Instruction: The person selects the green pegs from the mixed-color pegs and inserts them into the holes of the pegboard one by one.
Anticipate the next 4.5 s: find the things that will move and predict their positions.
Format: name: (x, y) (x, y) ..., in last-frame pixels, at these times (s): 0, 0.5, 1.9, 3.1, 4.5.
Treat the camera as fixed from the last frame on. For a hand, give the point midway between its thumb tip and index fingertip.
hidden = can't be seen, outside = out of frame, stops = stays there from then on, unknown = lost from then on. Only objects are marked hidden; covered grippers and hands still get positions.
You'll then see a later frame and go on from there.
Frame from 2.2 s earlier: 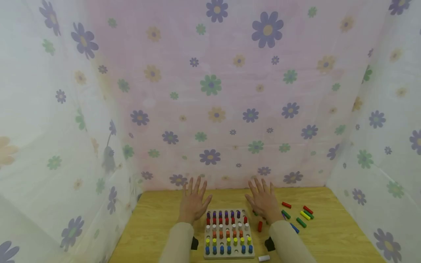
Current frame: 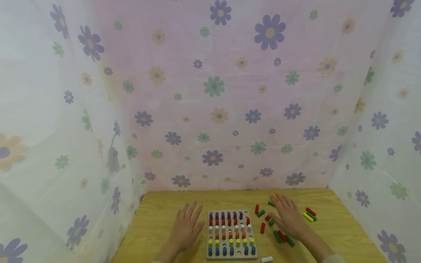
green peg: (290, 240) (290, 240) (290, 240) (288, 238) (290, 230)
left hand: (198, 214) (199, 219) (204, 231) stops
right hand: (265, 205) (274, 210) (289, 232) (285, 240) (286, 233)

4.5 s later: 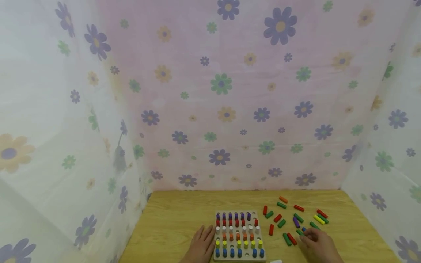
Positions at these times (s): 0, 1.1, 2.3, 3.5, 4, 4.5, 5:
green peg: (301, 233) (283, 221) (254, 212) (238, 211) (231, 210) (225, 209) (221, 209)
right hand: (296, 236) (273, 222) (245, 214) (229, 212) (224, 210) (218, 210) (216, 208)

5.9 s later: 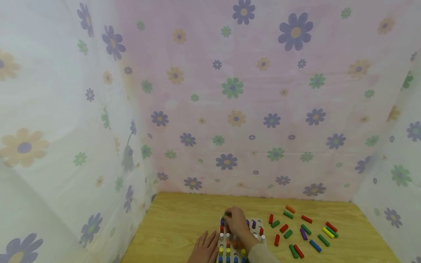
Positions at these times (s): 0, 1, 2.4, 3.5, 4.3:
right hand: (220, 215) (217, 215) (267, 227) (288, 231) (285, 234)

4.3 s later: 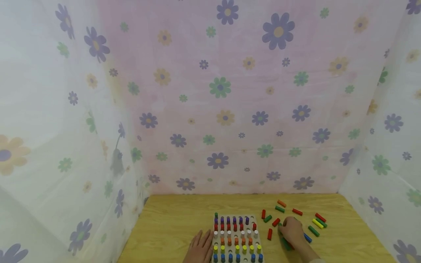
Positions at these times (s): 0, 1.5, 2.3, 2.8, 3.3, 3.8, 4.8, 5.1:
green peg: (280, 227) (282, 222) (271, 219) (262, 219) (254, 218) (247, 216) (233, 214) (229, 213)
right hand: (277, 229) (277, 220) (267, 216) (259, 216) (250, 215) (243, 215) (229, 212) (225, 211)

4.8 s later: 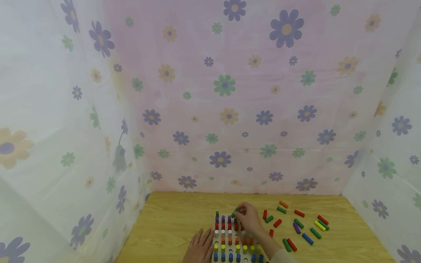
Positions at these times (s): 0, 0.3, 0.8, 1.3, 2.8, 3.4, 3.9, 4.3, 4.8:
green peg: (234, 213) (230, 212) (227, 211) (226, 212) stops
right hand: (230, 211) (226, 211) (222, 210) (220, 211) (218, 212) (227, 212) (235, 217) (243, 222) (264, 231)

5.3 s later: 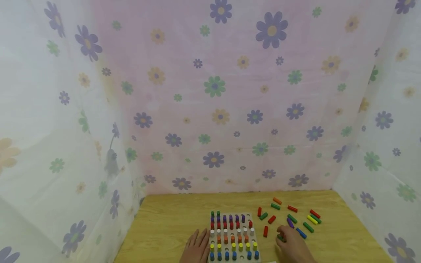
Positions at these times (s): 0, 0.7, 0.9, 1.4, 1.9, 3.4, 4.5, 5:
green peg: (281, 237) (280, 238) (279, 237) (276, 235) (272, 235) (271, 227) (253, 218) (243, 217)
right hand: (271, 237) (271, 238) (271, 238) (268, 237) (267, 237) (264, 229) (247, 218) (237, 216)

